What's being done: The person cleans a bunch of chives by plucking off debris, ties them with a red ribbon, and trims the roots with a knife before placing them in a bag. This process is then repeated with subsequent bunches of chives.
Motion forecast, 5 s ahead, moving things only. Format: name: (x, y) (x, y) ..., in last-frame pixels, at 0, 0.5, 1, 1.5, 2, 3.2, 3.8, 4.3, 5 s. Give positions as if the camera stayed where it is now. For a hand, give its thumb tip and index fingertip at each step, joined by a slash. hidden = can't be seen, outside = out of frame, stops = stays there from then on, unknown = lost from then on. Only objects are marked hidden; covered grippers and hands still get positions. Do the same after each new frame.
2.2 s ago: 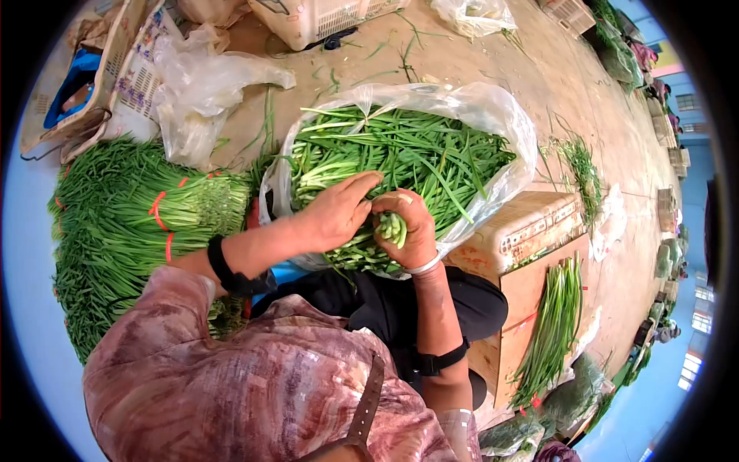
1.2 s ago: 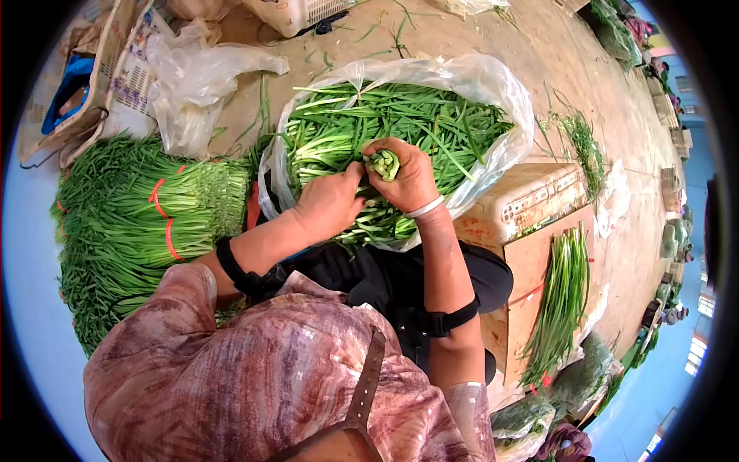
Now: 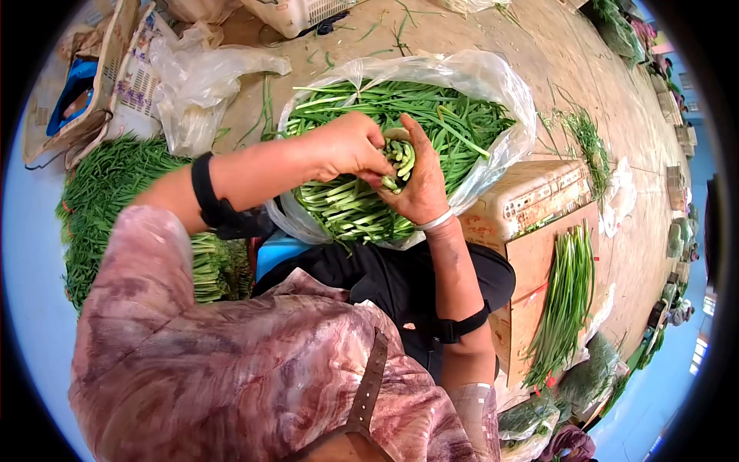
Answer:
bunch of green chives: (397, 158) (402, 165) (408, 179) (488, 164) (548, 172) outside (504, 420) (481, 411) (494, 423)
left hand: (386, 167)/(380, 154) (383, 170)/(404, 108) (374, 223)/(368, 170) (362, 225)/(362, 174) (398, 232)/(411, 175) outside (522, 406)/(497, 443) (474, 434)/(454, 430) (461, 406)/(461, 403)
right hand: (373, 181)/(404, 116) (376, 169)/(399, 132) (393, 175)/(405, 150) (534, 139)/(562, 126) (630, 171)/(645, 160) outside (582, 432)/(583, 426) (549, 408)/(548, 408) (475, 450)/(482, 444)

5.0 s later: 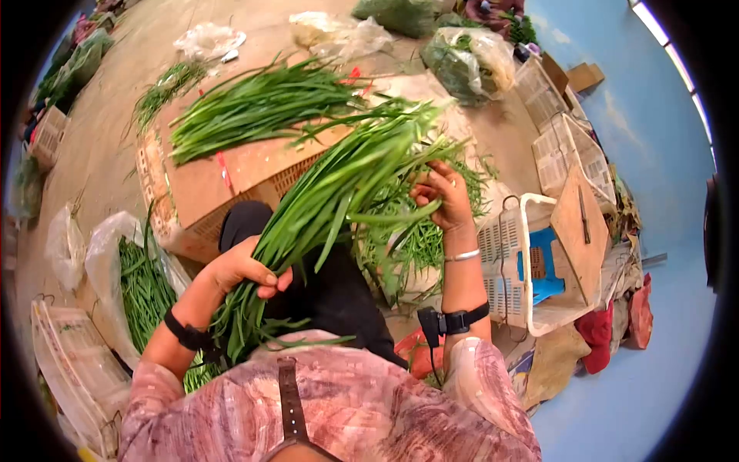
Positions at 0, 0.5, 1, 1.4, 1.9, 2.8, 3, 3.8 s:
bunch of green chives: (329, 194) (310, 232) (305, 233) (293, 231) (300, 234) (304, 236) (305, 236) (291, 222)
left hand: (274, 285)/(290, 270) (255, 305)/(275, 296) (258, 301)/(281, 283) (254, 299)/(269, 279) (254, 300)/(275, 285) (261, 311)/(276, 289) (263, 308)/(275, 288) (238, 280)/(252, 254)
right hand: (428, 169)/(422, 158) (443, 181)/(440, 180) (372, 183)/(380, 163) (386, 214)/(387, 207) (444, 163)/(446, 167) (384, 173)/(382, 173) (387, 172)/(384, 175) (433, 158)/(428, 156)

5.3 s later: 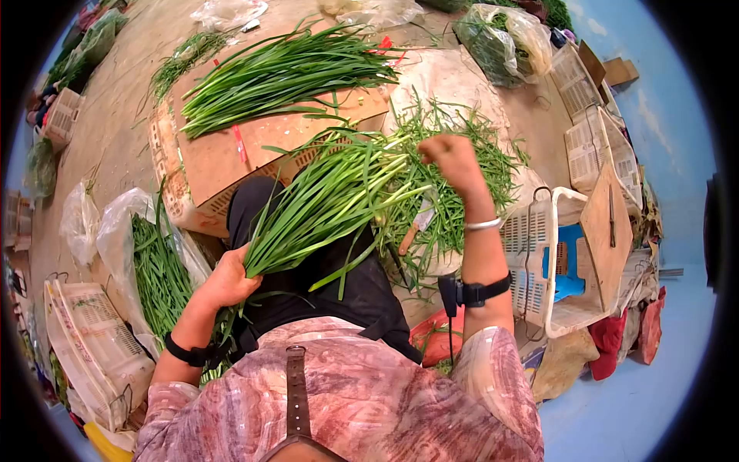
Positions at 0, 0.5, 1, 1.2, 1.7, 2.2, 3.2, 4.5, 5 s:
bunch of green chives: (312, 208) (309, 196) (314, 201) (321, 200) (318, 199) (322, 200) (318, 225) (320, 228) (308, 188)
left hand: (261, 269)/(272, 251) (249, 256)/(249, 215) (252, 260)/(262, 219) (252, 259)/(265, 218) (252, 261)/(265, 218) (253, 261)/(269, 220) (245, 278)/(266, 246) (242, 278)/(263, 243) (239, 253)/(253, 213)
right hand: (426, 138)/(423, 139) (412, 143)/(416, 140) (445, 133)/(458, 124) (394, 150)/(412, 124) (414, 137)/(413, 114) (431, 122)/(447, 114) (402, 117)/(402, 122) (442, 140)/(452, 147) (423, 129)/(420, 120)

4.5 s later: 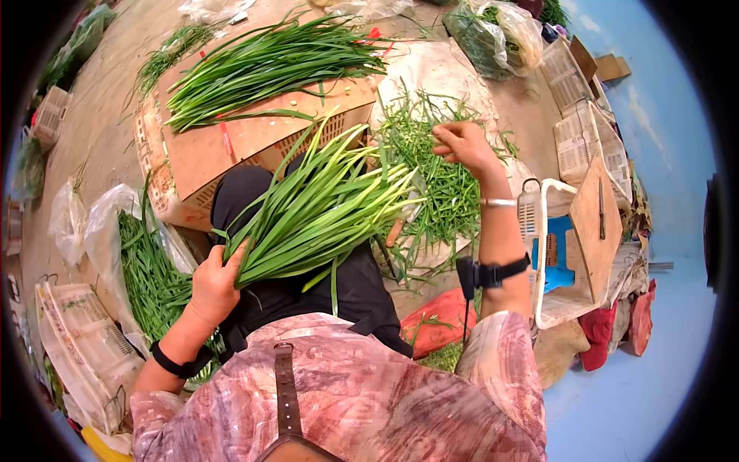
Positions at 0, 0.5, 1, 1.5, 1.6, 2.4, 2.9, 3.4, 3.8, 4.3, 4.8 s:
bunch of green chives: (306, 219) (294, 179) (303, 192) (301, 191) (298, 191) (301, 199) (308, 195) (311, 197) (307, 199) (310, 200) (304, 195)
left hand: (228, 272)/(249, 236) (224, 247)/(237, 205) (236, 252)/(248, 212) (239, 243)/(244, 203) (240, 240)/(245, 200) (239, 247)/(259, 214) (239, 246)/(257, 210) (241, 244)/(259, 209) (238, 244)/(255, 208) (239, 245)/(258, 208) (240, 244)/(251, 202)
right hand: (430, 130)/(440, 137) (411, 117)/(408, 108) (345, 281)/(330, 269) (400, 157)/(394, 150) (414, 149)/(409, 144) (346, 127)/(366, 103) (448, 62)/(445, 51) (393, 172)/(397, 159) (383, 197)/(391, 193) (407, 140)/(404, 148) (467, 142)/(468, 139)

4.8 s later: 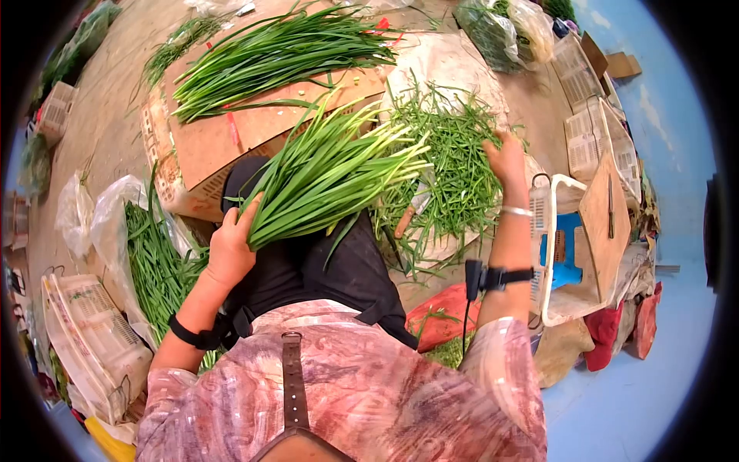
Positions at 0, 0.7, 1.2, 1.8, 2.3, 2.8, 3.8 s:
bunch of green chives: (312, 185) (294, 183) (272, 177) (260, 187) (255, 195) stops
left hand: (246, 234)/(258, 191) (259, 258)/(272, 232) (240, 251)/(262, 230) (224, 264)/(253, 242) (222, 272)/(252, 250) (220, 281)/(241, 266) (217, 285)/(245, 262)
right hand: (477, 134)/(478, 131) (428, 106)/(407, 94) (371, 130)/(369, 102) (404, 110)/(401, 111) (345, 153)/(337, 144) (465, 110)/(475, 105) (362, 94)/(364, 84)

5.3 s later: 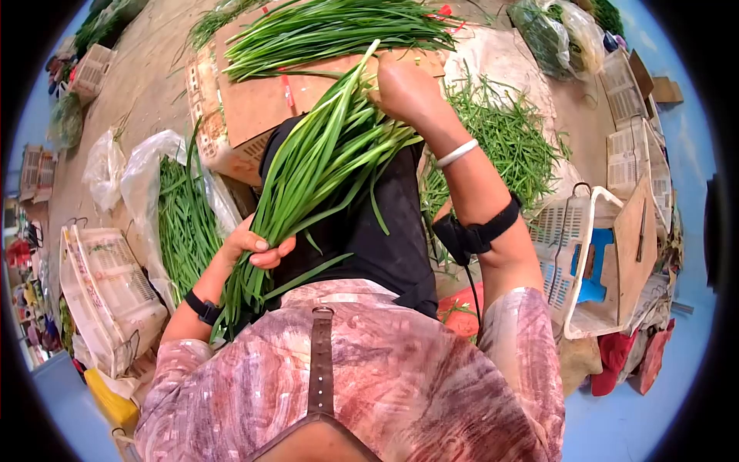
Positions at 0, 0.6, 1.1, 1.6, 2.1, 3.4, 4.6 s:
bunch of green chives: (309, 171) (311, 170) (311, 165) (320, 196) (299, 192) (279, 194) hidden
left hand: (263, 243)/(290, 226) (265, 247)/(292, 225) (260, 248)/(288, 232) (237, 242)/(268, 198) (221, 189)/(269, 171) (212, 196)/(247, 153) unknown
right hand: (371, 88)/(388, 67) (382, 92)/(383, 60) (530, 61)/(532, 63) (492, 107)/(500, 54) (400, 117)/(391, 92) (363, 165)/(361, 131) unknown

